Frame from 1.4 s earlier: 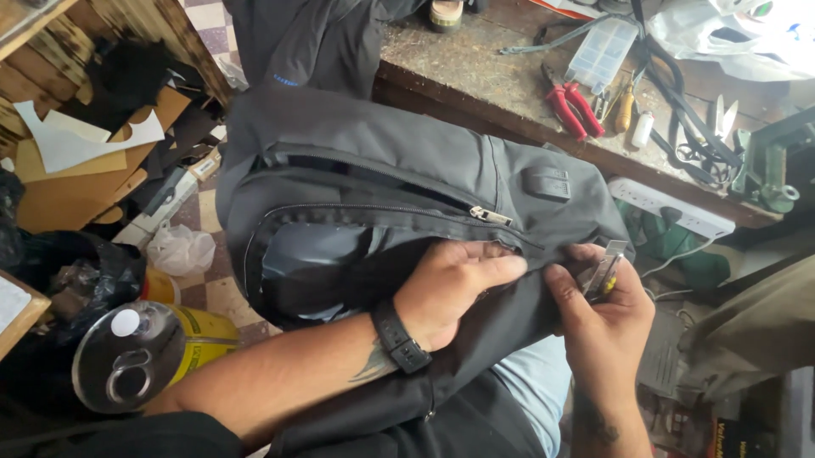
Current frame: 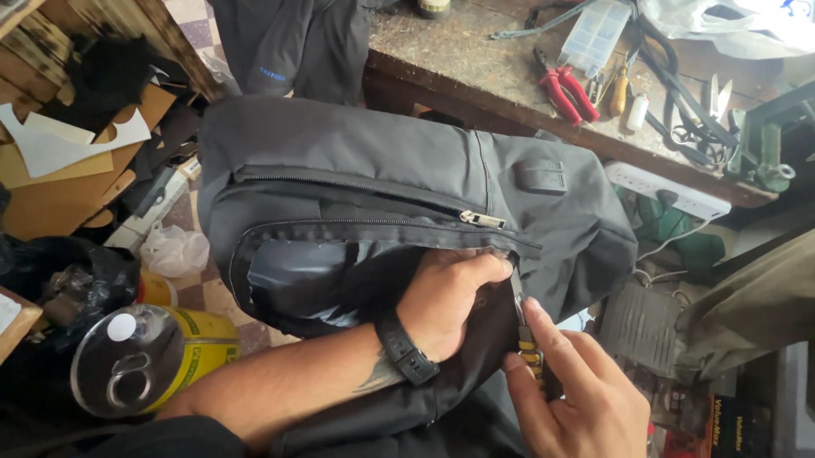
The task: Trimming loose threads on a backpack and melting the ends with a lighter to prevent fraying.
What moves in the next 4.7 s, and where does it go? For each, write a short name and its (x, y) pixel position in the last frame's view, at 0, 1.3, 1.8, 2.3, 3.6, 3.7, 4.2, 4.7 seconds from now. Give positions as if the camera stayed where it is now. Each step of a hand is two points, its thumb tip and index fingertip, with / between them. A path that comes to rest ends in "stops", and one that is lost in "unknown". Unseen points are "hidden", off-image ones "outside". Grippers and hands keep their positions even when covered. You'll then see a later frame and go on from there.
black backpack: (401, 248) (410, 262) (405, 256) (405, 256) (395, 256) (395, 257) (398, 257) (404, 258)
yellow and black utility knife: (527, 341) (523, 353) (519, 362) (538, 358) (541, 339) (540, 341) (539, 345) (514, 361)
left hand: (510, 268)/(484, 281) (511, 276)/(508, 280) (502, 271)/(496, 292) (505, 278)/(504, 289) (494, 290)/(493, 282) (493, 292)/(492, 281) (496, 294)/(494, 282) (496, 282)/(488, 288)
right hand: (515, 358)/(530, 304) (504, 369)/(528, 315) (508, 373)/(526, 321) (525, 376)/(534, 319) (535, 328)/(541, 281) (534, 328)/(541, 282) (532, 337)/(544, 289) (501, 377)/(521, 323)

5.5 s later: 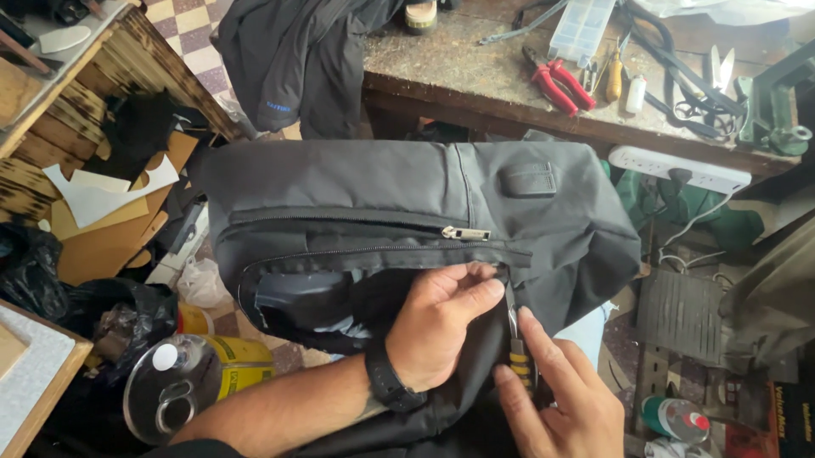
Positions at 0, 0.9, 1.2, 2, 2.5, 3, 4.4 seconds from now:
black backpack: (407, 267) (409, 263) (407, 260) (398, 245) (377, 196) (394, 178) (400, 230)
yellow and black utility knife: (518, 356) (624, 322) (591, 291) (663, 236) (676, 90) (660, 61) (652, 88)
white lighter: (635, 94) (635, 94) (635, 94) (635, 94) (635, 94) hidden (545, 273)
left hand: (500, 284)/(490, 289) (500, 299)/(505, 273) (495, 288)/(508, 280) (448, 275)/(449, 265) (471, 251)/(486, 226) (477, 199)/(482, 204) (489, 239)/(494, 243)
right hand: (503, 370)/(525, 313) (578, 315)/(594, 273) (528, 297)/(548, 283) (659, 234)/(661, 200) (678, 83)/(681, 87) (636, 92)/(651, 96) (542, 244)/(547, 240)

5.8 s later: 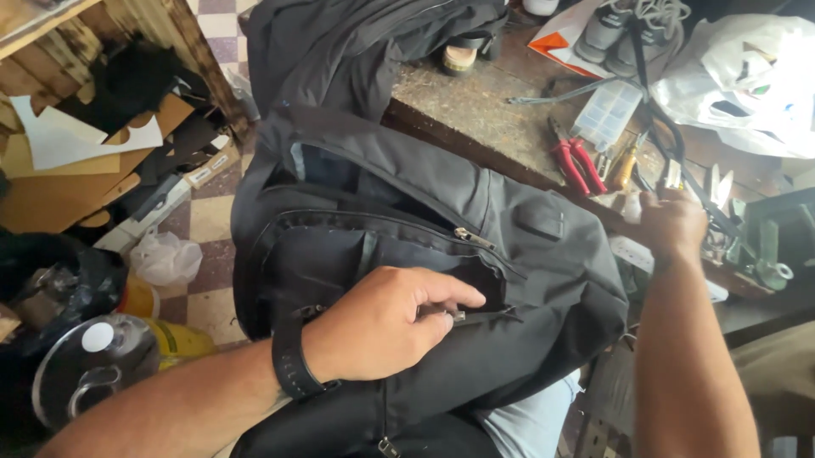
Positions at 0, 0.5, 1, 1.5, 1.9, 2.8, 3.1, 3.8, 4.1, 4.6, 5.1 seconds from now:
black backpack: (414, 274) (414, 285) (418, 294) (425, 288) (429, 300) (419, 301) (422, 307) (420, 312) (421, 312) (421, 307) (420, 298)
left hand: (442, 314)/(480, 304) (456, 321)/(475, 314) (489, 322)/(500, 318) (473, 312)/(484, 301) (488, 332)/(485, 327) (460, 336)/(469, 346) (466, 345)/(469, 352) (463, 354)/(468, 359) (464, 353)/(466, 361) (467, 345)/(467, 349) (495, 251)/(488, 263)
right hand: (650, 190)/(662, 189) (508, 332)/(512, 316) (530, 319)/(523, 321) (530, 314)/(526, 312) (468, 328)/(494, 311) (477, 354)/(492, 355) (479, 357)/(487, 360) (496, 358)/(505, 369) (514, 355)/(525, 363) (521, 343)/(531, 346) (532, 335)/(546, 333)

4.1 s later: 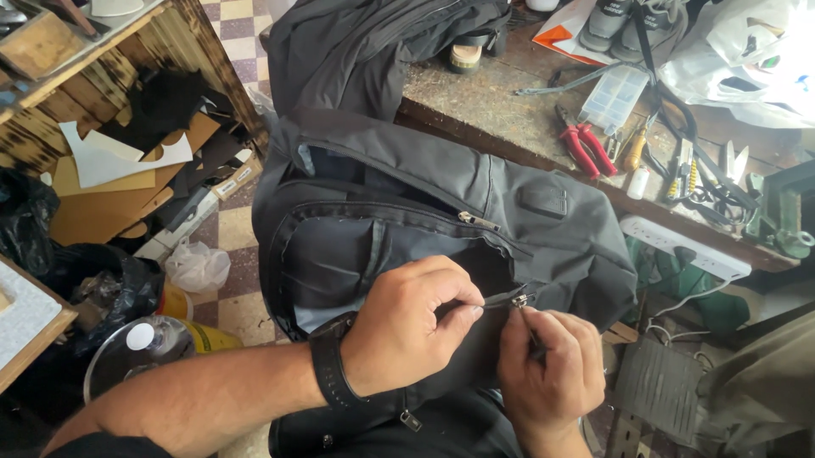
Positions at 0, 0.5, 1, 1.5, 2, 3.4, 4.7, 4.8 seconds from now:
black backpack: (433, 272) (433, 270) (433, 267) (436, 267) (433, 263) (436, 278) (437, 246) (434, 241)
left hand: (473, 305)/(475, 311) (476, 298)/(476, 302) (502, 222)/(496, 234) (499, 239)/(506, 245) (517, 258)/(497, 272) (514, 295)/(501, 292) (498, 219)/(499, 225) (504, 202)/(500, 212)
right hand: (521, 309)/(532, 316) (529, 301)/(538, 303) (540, 295)/(553, 292) (540, 300)/(554, 297) (541, 302)/(554, 304) (549, 304)/(545, 302) (556, 247)/(551, 252) (556, 238)/(551, 242)

